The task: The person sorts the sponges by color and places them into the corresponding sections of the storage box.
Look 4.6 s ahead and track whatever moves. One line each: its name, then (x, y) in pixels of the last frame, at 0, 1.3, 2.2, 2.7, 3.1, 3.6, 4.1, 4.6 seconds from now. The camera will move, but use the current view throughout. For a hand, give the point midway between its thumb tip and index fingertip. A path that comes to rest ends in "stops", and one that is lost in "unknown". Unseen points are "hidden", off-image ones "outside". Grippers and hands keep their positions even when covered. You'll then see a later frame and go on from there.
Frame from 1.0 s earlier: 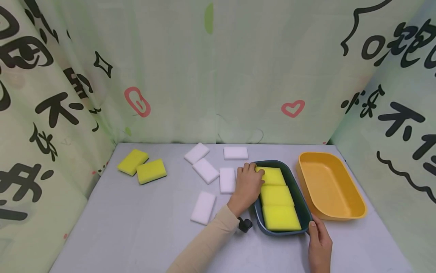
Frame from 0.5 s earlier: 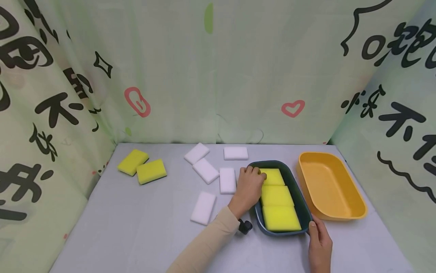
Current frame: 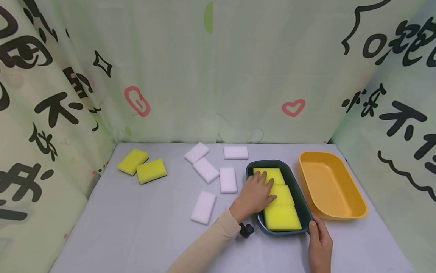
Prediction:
left hand: (278, 187) (276, 196) (277, 193) (277, 195) (276, 195) (268, 194) (253, 186) (233, 174)

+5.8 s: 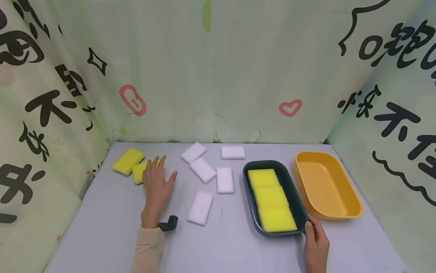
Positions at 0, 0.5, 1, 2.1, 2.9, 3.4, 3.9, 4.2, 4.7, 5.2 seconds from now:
yellow sponge: (143, 173) (143, 173) (147, 171) (151, 172) (154, 173) (153, 173) (156, 173) (161, 171) (176, 168) (189, 167)
left hand: (177, 164) (166, 168) (163, 171) (158, 174) (153, 175) (151, 177) (155, 176) (160, 174) (174, 170) (186, 169)

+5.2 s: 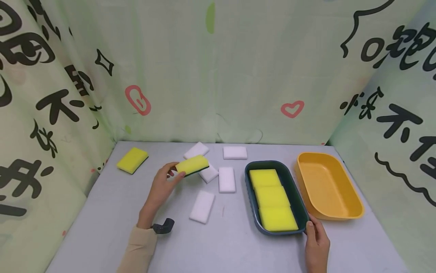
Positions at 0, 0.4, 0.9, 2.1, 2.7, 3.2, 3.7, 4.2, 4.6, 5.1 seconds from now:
yellow sponge: (192, 165) (205, 165) (224, 169) (268, 177) stops
left hand: (189, 168) (201, 167) (219, 170) (262, 176) (265, 176) (264, 178) (265, 178) (262, 178) (248, 174) (225, 168)

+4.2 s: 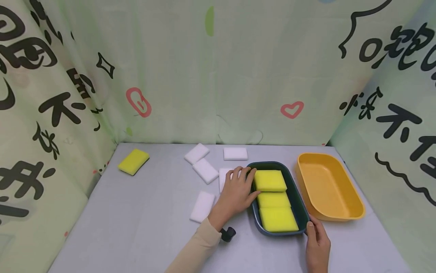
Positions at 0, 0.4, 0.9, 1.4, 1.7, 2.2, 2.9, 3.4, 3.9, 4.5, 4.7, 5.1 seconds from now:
yellow sponge: (134, 162) (134, 162) (134, 162) (134, 162) (134, 162) (134, 162) (134, 162) (136, 160) (137, 160) (138, 160) (141, 160) (146, 161)
left hand: (262, 179) (248, 175) (225, 169) (203, 164) (193, 160) (175, 154) (151, 154) (146, 158) (144, 160) (145, 160) (147, 160) (150, 161)

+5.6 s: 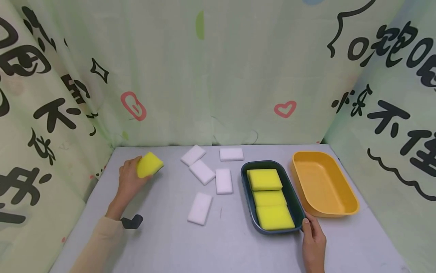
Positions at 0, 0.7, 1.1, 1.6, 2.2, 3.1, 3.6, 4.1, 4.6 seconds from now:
yellow sponge: (149, 165) (166, 169) (182, 173) (204, 178) (227, 183) (264, 192) (276, 198) (276, 201) (275, 202)
left hand: (153, 166) (171, 170) (187, 174) (209, 179) (232, 183) (268, 193) (279, 199) (280, 202) (279, 203)

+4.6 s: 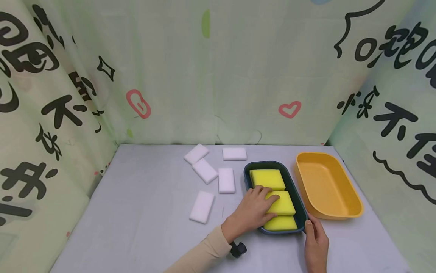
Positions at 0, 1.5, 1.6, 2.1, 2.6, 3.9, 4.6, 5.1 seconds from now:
white sponge: (226, 180) (226, 180) (226, 180) (226, 180) (226, 179) (227, 179) (225, 177) (232, 170)
left hand: (282, 204) (246, 185) (243, 184) (237, 181) (239, 182) (236, 183) (234, 182) (240, 176)
right hand: (312, 213) (338, 220) (344, 222) (371, 217) (366, 209) (361, 206) stops

